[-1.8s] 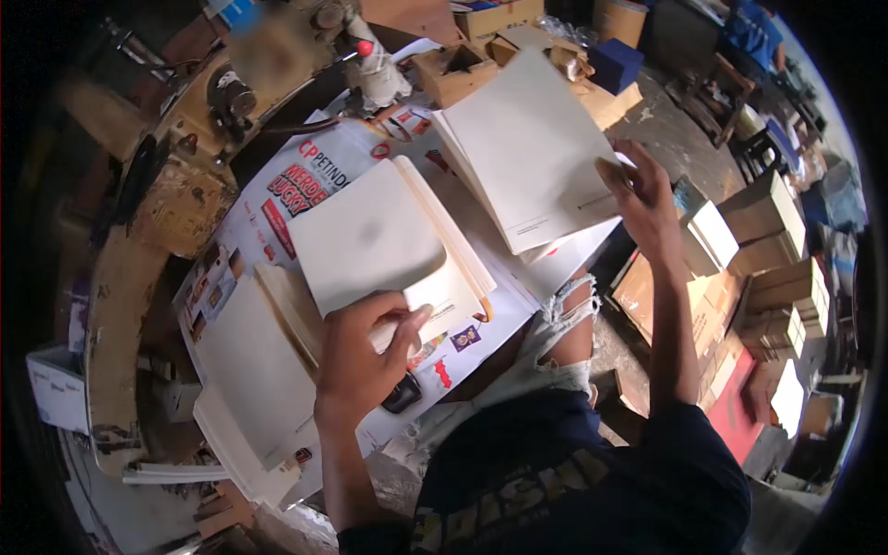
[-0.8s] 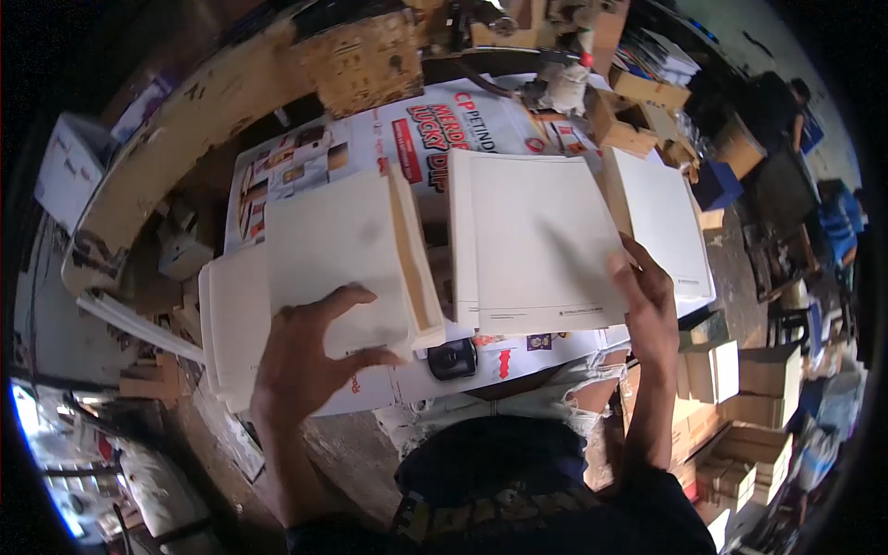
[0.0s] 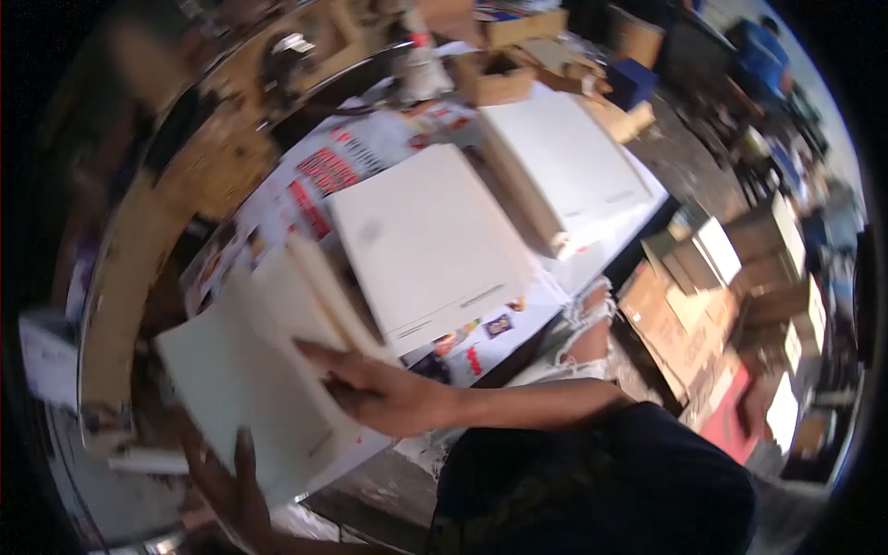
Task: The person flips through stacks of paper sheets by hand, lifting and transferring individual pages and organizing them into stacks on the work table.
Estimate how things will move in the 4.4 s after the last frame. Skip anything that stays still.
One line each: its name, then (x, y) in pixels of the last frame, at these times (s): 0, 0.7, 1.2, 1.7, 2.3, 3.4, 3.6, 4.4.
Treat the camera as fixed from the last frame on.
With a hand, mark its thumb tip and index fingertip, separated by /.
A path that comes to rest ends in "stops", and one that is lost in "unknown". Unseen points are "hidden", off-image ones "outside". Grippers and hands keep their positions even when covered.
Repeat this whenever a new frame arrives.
white paper sheets: (271, 382) (714, 143) (711, 140) (644, 149) (556, 169) (389, 238) (295, 314) hidden
white paper sheet: (566, 164) (566, 164) (576, 157) (586, 152) hidden hidden hidden hidden
white paper sheet: (430, 247) (430, 247) (430, 247) (430, 247) (371, 250) hidden hidden hidden
left hand: (235, 437)/(192, 416) (637, 186)/(629, 152) (644, 220)/(616, 188) (589, 220)/(552, 192) (369, 337)/(344, 318) (248, 413)/(249, 410) (205, 425)/(205, 400) (235, 438)/(221, 440)
right hand: (333, 387)/(310, 327) (749, 191)/(743, 173) (743, 172)/(736, 164) (677, 167)/(674, 154) (625, 175)/(620, 156) (456, 239)/(462, 192) (358, 326)/(358, 268) (606, 167)/(630, 137)

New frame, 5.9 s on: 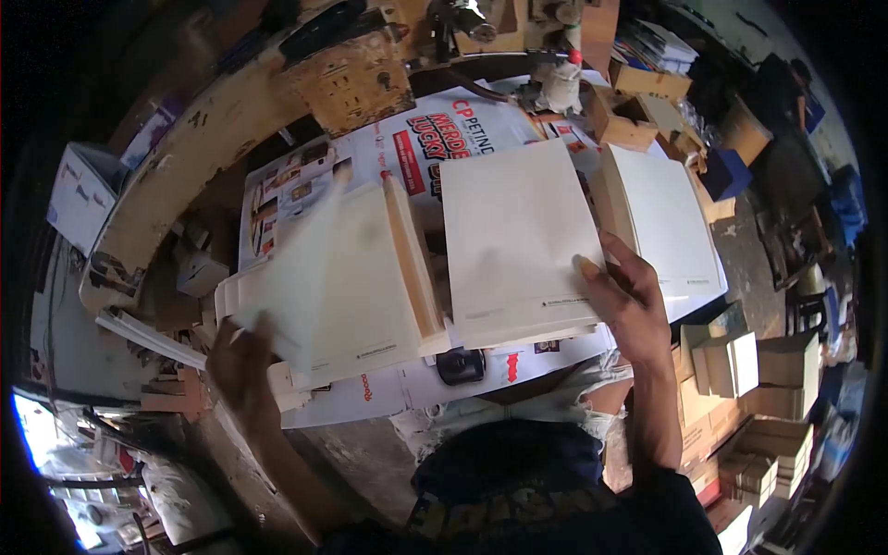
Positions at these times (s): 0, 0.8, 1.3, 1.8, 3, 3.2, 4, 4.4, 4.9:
white paper sheets: (520, 236) (395, 239) (800, 278) (779, 256) (552, 226) (528, 244) (536, 174) (333, 290) (265, 332)
white paper sheet: hidden hidden (351, 279) (351, 279) (351, 279) (339, 263) (279, 271) (269, 280) hidden
left hand: (267, 325)/(258, 311) (319, 331)/(245, 263) (715, 281)/(721, 258) (700, 285)/(690, 262) (406, 378)/(383, 301) (363, 352)/(351, 344) (229, 355)/(237, 344) (282, 351)/(266, 334) (241, 357)/(232, 350)
right hand: (588, 267)/(588, 238) (547, 292)/(521, 239) (808, 330)/(809, 313) (796, 298)/(794, 285) (614, 258)/(623, 224) (616, 235)/(600, 231) (621, 204)/(636, 149) (367, 327)/(378, 271) (462, 330)/(446, 301)

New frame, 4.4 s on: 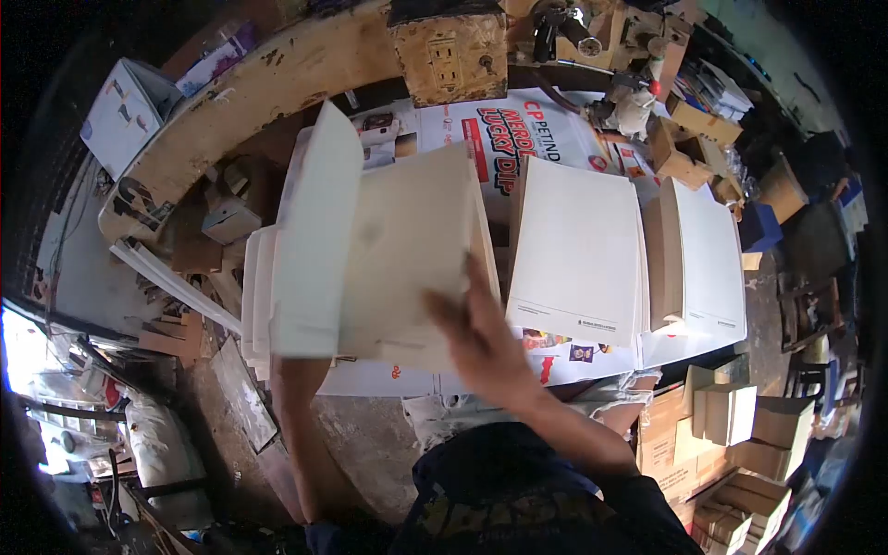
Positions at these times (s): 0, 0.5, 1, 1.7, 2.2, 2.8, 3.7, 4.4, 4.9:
white paper sheets: (405, 257) (296, 289) (221, 227) (298, 296) (295, 294) hidden hidden hidden hidden
white paper sheets: hidden hidden hidden hidden hidden (710, 269) (738, 260) (592, 272) (567, 227)
white paper sheet: hidden (404, 256) (404, 256) (404, 256) (404, 256) (404, 256) (404, 256) (403, 250) (362, 247)
left hand: (323, 311)/(308, 291) (265, 311)/(257, 302) (182, 307)/(156, 291) (297, 300)/(253, 280) (282, 291)/(251, 275) (301, 256)/(273, 232) (610, 295)/(590, 295) (453, 359)/(429, 290) (319, 296)/(326, 300)
right hand: (437, 301)/(455, 247) (537, 321)/(527, 289) (396, 341)/(401, 256) (463, 304)/(500, 241) (549, 313)/(558, 279) (748, 310)/(762, 303) (773, 314)/(778, 291) (635, 313)/(655, 268) (632, 284)/(629, 250)

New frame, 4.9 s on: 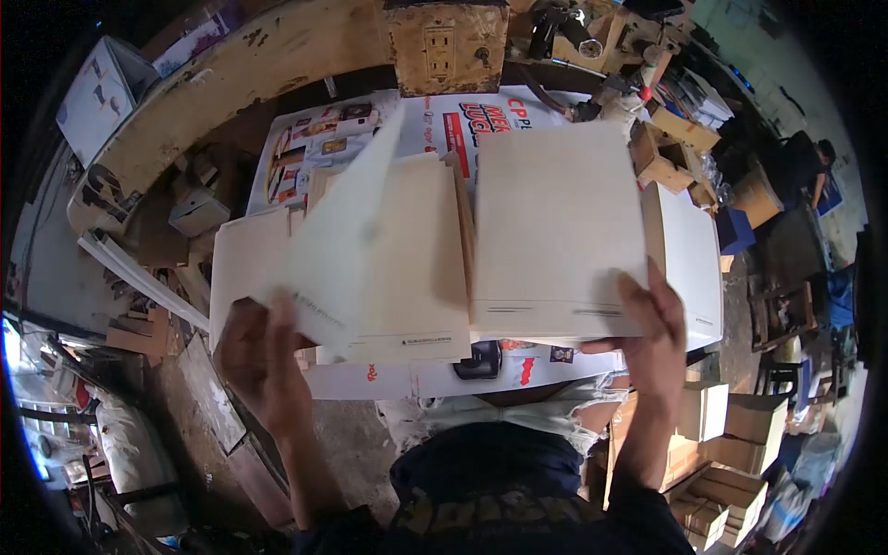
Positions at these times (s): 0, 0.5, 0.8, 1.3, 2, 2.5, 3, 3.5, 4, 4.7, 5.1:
white paper sheets: (559, 229) (382, 273) (625, 233) (794, 362) (779, 305) (733, 287) (690, 272) (717, 270) (629, 267) (618, 260) (558, 223)
white paper sheet: (690, 264) (690, 264) (690, 264) (690, 264) (692, 263) (724, 272) hidden hidden hidden hidden hidden
white paper sheet: hidden (592, 253) (592, 253) (592, 253) (592, 253) (592, 253) (592, 253) (581, 239) (603, 270) hidden hidden
white paper sheet: hidden hidden hidden (375, 250) (375, 250) (375, 250) (375, 250) (375, 250) (375, 250) (365, 232) (351, 245)
left hand: (298, 298)/(305, 303) (300, 306)/(244, 241) (564, 278)/(489, 191) (714, 338)/(716, 311) (716, 341)/(714, 315) (709, 330)/(702, 295) (613, 352)/(608, 317) (599, 313)/(580, 312) (569, 375)/(556, 277) (374, 316)/(363, 313) (288, 320)/(302, 306)
right hand: (625, 289)/(620, 254) (453, 333)/(441, 275) (659, 315)/(639, 264) (795, 396)/(798, 386) (795, 338)/(790, 331) (748, 317)/(750, 307) (720, 304)/(726, 286) (746, 299)/(745, 279) (668, 305)/(671, 268) (656, 298)/(659, 267) (621, 261)/(629, 210)

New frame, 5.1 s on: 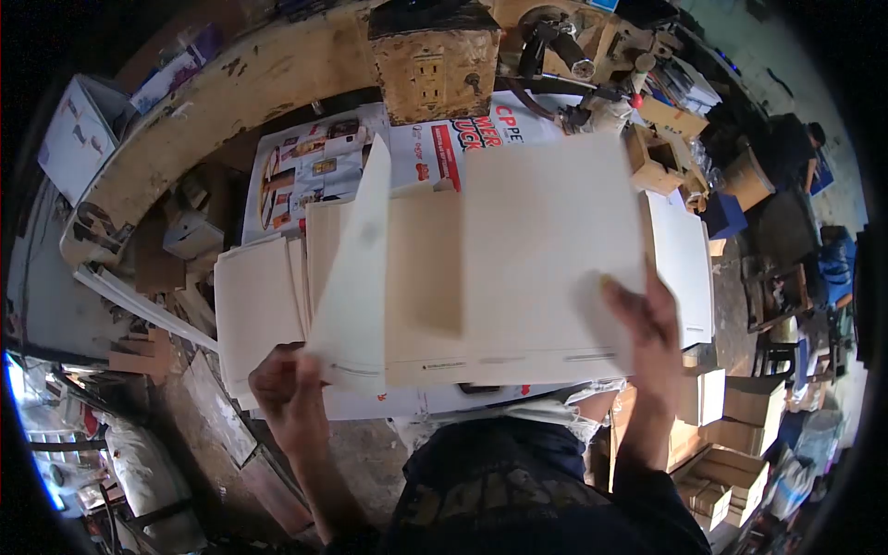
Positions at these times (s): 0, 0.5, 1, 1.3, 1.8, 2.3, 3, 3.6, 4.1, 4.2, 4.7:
white paper sheets: (552, 257) (347, 295) hidden hidden hidden hidden hidden hidden hidden hidden hidden
white paper sheets: hidden (701, 280) (675, 270) (681, 275) (695, 288) (621, 291) (566, 272) (391, 310) (664, 304) (731, 312) (769, 346)
white paper sheet: hidden (567, 280) (567, 280) (567, 280) (571, 257) (576, 285) hidden hidden hidden hidden hidden
white paper sheet: hidden hidden (430, 275) (430, 275) (430, 275) (430, 275) (339, 272) hidden hidden hidden hidden
left hand: (307, 368)/(317, 351) (275, 336)/(233, 299) (344, 276)/(308, 249) (577, 330)/(579, 302) (603, 326)/(591, 328) (579, 367)/(577, 313) (271, 346)/(273, 323) (275, 321)/(255, 291) (598, 279)/(578, 235) (724, 300)/(714, 263) (713, 326)/(708, 316)
right hand: (611, 293)/(620, 241) (419, 370)/(412, 297) (702, 312)/(712, 300) (711, 309)/(723, 298) (734, 321)/(736, 306) (668, 316)/(672, 289) (627, 305)/(634, 271) (454, 336)/(452, 279) (697, 356)/(694, 327) (745, 354)/(742, 347) (779, 375)/(778, 366)

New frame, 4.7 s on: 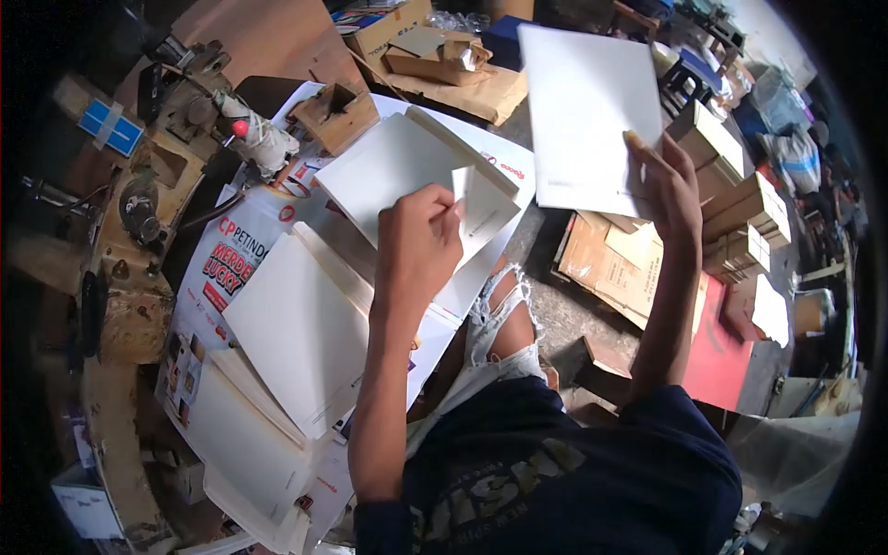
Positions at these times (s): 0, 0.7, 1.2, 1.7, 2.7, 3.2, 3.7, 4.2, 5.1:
white paper sheets: (594, 122) (419, 189) (301, 330) (264, 369) hidden hidden hidden hidden hidden
white paper sheets: hidden hidden (394, 203) (394, 203) (417, 196) (422, 193) (309, 322) (267, 368) (334, 295)
white paper sheet: (298, 333) (277, 322) hidden hidden hidden hidden hidden hidden hidden
white paper sheet: (247, 441) (247, 441) (247, 441) (208, 484) hidden hidden hidden hidden hidden
white paper sheet: hidden hidden hidden hidden (221, 447) (221, 447) (221, 447) (202, 478) hidden
left hand: (462, 212)/(448, 211) (321, 391)/(318, 394) (293, 485)/(257, 454) outside/(215, 543) (205, 492)/(193, 490) (332, 384)/(322, 373) (298, 481)/(243, 443) (229, 554)/(212, 530) (240, 381)/(238, 338)
right hand: (637, 140)/(630, 129) (455, 188)/(465, 146) (341, 300)/(355, 264) (304, 368)/(289, 317) (473, 190)/(478, 161) (472, 171)/(471, 146) (341, 292)/(338, 260) (296, 373)/(274, 330) (414, 289)/(395, 268)

